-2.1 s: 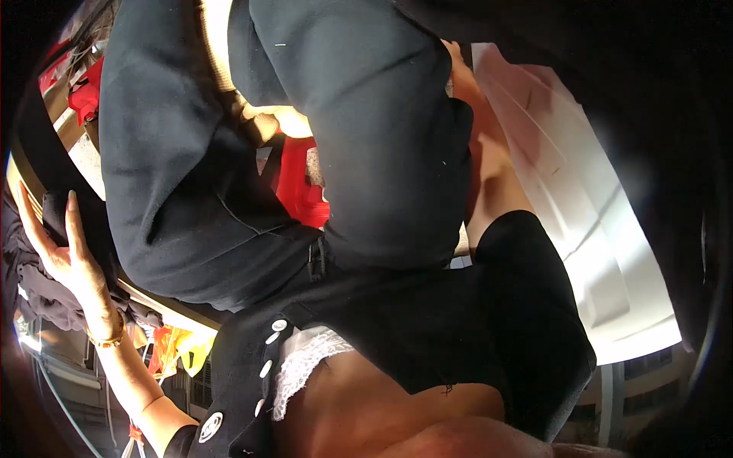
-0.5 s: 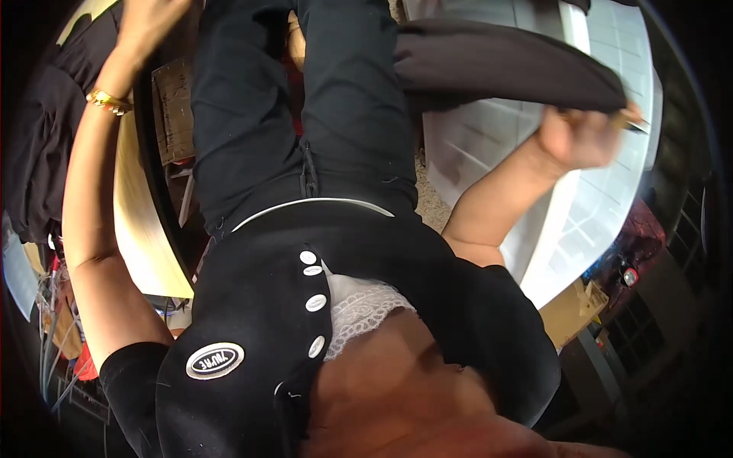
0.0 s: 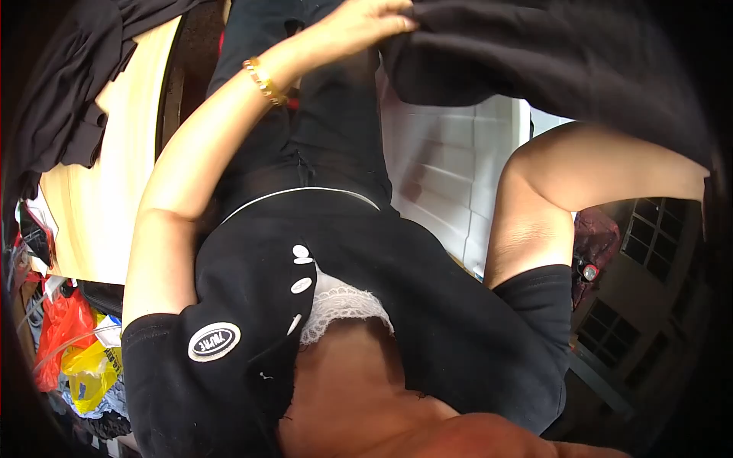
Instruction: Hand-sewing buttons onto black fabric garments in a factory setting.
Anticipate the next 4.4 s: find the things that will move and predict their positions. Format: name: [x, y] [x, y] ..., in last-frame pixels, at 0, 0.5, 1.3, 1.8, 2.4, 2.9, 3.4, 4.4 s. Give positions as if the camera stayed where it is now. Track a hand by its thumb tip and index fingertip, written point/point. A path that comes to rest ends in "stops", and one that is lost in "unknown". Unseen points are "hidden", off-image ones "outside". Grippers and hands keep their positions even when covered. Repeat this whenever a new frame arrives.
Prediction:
small thread snips: [605, 86] [635, 54] [405, 42] [430, 60] [465, 65] [471, 56] [468, 77] [382, 43]
black shirt: [538, 63] [304, 44] [320, 96] [333, 81] [354, 77] [374, 88] [371, 77] [340, 82]
left hand: [404, 26]/[409, 22] [283, 14]/outside [227, 88]/[230, 58] [238, 85]/[250, 54] outside [397, 24]/[401, 45] [370, 10]/[380, 23] [350, 34]/[352, 27]

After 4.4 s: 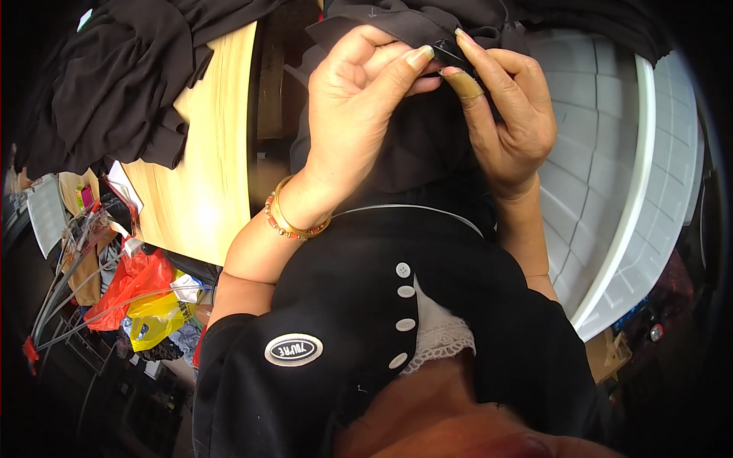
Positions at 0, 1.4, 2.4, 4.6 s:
small thread snips: [464, 60] [421, 76] [443, 85] [583, 103]
black shirt: [418, 114] [396, 132] [394, 126] [182, 61]
left hand: [420, 54]/[423, 41] [368, 82]/[397, 63] [372, 86]/[381, 76] unknown
right hand: [447, 73]/[464, 37] [413, 88]/[404, 50] [411, 101]/[409, 52] [566, 100]/[545, 77]

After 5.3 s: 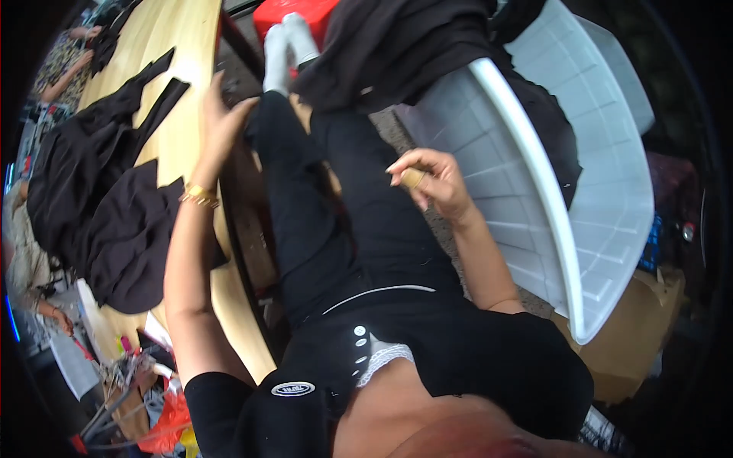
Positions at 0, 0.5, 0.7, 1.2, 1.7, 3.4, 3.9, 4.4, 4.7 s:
small thread snips: [443, 126] [448, 114] hidden hidden hidden [351, 179] hidden hidden hidden
bundle of black shirts: [401, 46] [424, 30] [418, 25] [401, 56] [386, 51] [354, 173] [250, 151] [301, 204] [347, 240]
left hand: [254, 99]/[226, 73] [391, 41]/[378, 23] [387, 60]/[383, 44] [378, 13]/[355, 2] outside [292, 184]/[293, 146] unknown
right hand: [407, 174]/[392, 172] [431, 115]/[456, 88] [416, 89]/[425, 72] [410, 84]/[415, 77] [383, 80]/[387, 63] [337, 194]/[336, 189] unknown

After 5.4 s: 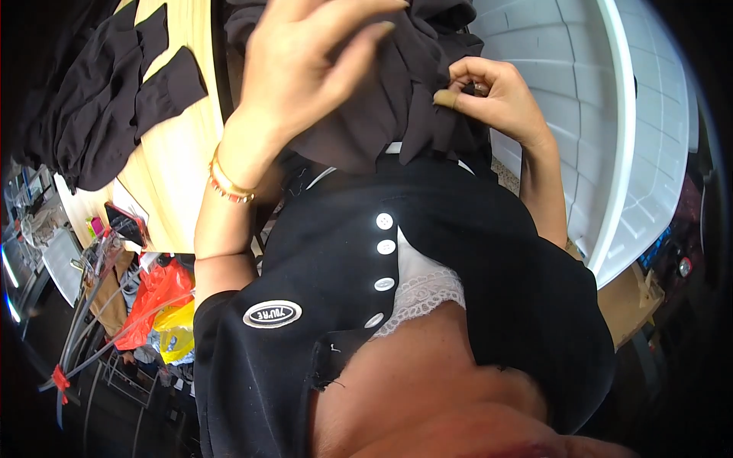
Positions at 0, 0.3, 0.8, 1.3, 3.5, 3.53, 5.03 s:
small thread snips: [465, 86] [511, 66] [558, 162] [517, 95] [398, 120] [399, 121] [463, 26]
bundle of black shirts: [384, 97] [331, 116] stops
black shirt: hidden [435, 102] [445, 109] [437, 77] [376, 58] [377, 58] [405, 56]
left hand: [364, 25]/outside [424, 40]/[454, 19] [414, 17]/[438, 5] [398, 35]/[412, 23] outside outside outside
right hand: [448, 93]/[451, 81] [491, 86]/[493, 69] [478, 138]/[482, 127] [481, 92]/[476, 82] [388, 144]/[396, 142] [388, 145]/[396, 143] [443, 30]/[453, 6]

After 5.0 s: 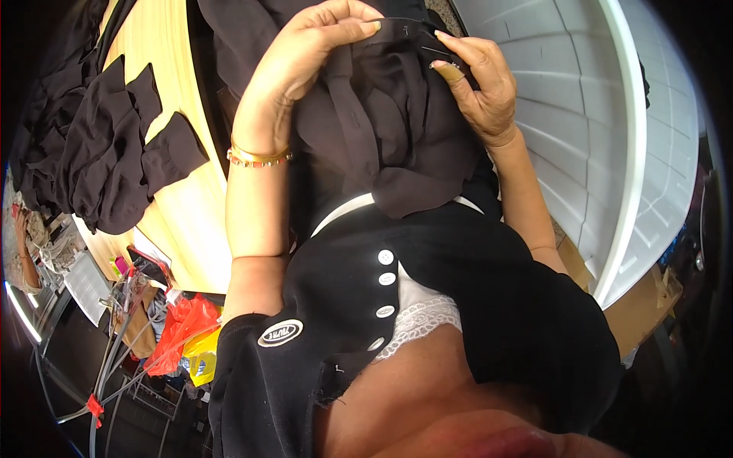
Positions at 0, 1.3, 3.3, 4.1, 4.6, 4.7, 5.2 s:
small thread snips: [454, 58] [434, 29] [499, 29] [433, 122] [532, 66] [536, 65] hidden
bundle of black shirts: [344, 149] [344, 149] [344, 149] [371, 129] [412, 96] [426, 96] [435, 107]
black shirt: [395, 103] [383, 125] [66, 80] [141, 176] stops
left hand: [365, 26]/[379, 22] [351, 47]/[352, 27] unknown
right hand: [433, 64]/[441, 36] [426, 44]/[427, 19] [479, 22]/[491, 2] [413, 146]/[413, 110] [522, 74]/[504, 60] [529, 74]/[508, 58] [523, 74]/[494, 61]

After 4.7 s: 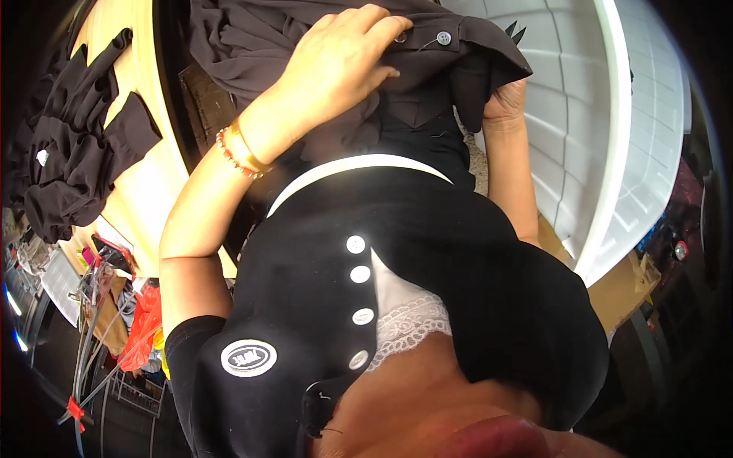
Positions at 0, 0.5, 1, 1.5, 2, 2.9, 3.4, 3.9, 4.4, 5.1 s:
small thread snips: [513, 35] hidden hidden hidden hidden [539, 85] [473, 87] [451, 87] stops
bundle of black shirts: [395, 63] [404, 75] [412, 74] [405, 82] [404, 82] [409, 87] [402, 100] [392, 101] [395, 102] [396, 90]
left hand: [401, 69]/[415, 24] [437, 55]/[429, 34] [440, 45]/[433, 35] [426, 53]/[429, 38] [419, 57]/[423, 44] [415, 55]/[409, 54] [419, 72]/[421, 56] [403, 76]/[406, 66] [403, 71]/[402, 66] [405, 51]/[398, 51]
right hand: [506, 44]/[484, 28] [500, 47]/[470, 33] [483, 50]/[444, 37] [486, 55]/[451, 45] [465, 54]/[427, 43] [511, 72]/[508, 64] [439, 86]/[447, 65] [418, 89]/[422, 70] [424, 78]/[423, 68] [425, 84]/[433, 65]

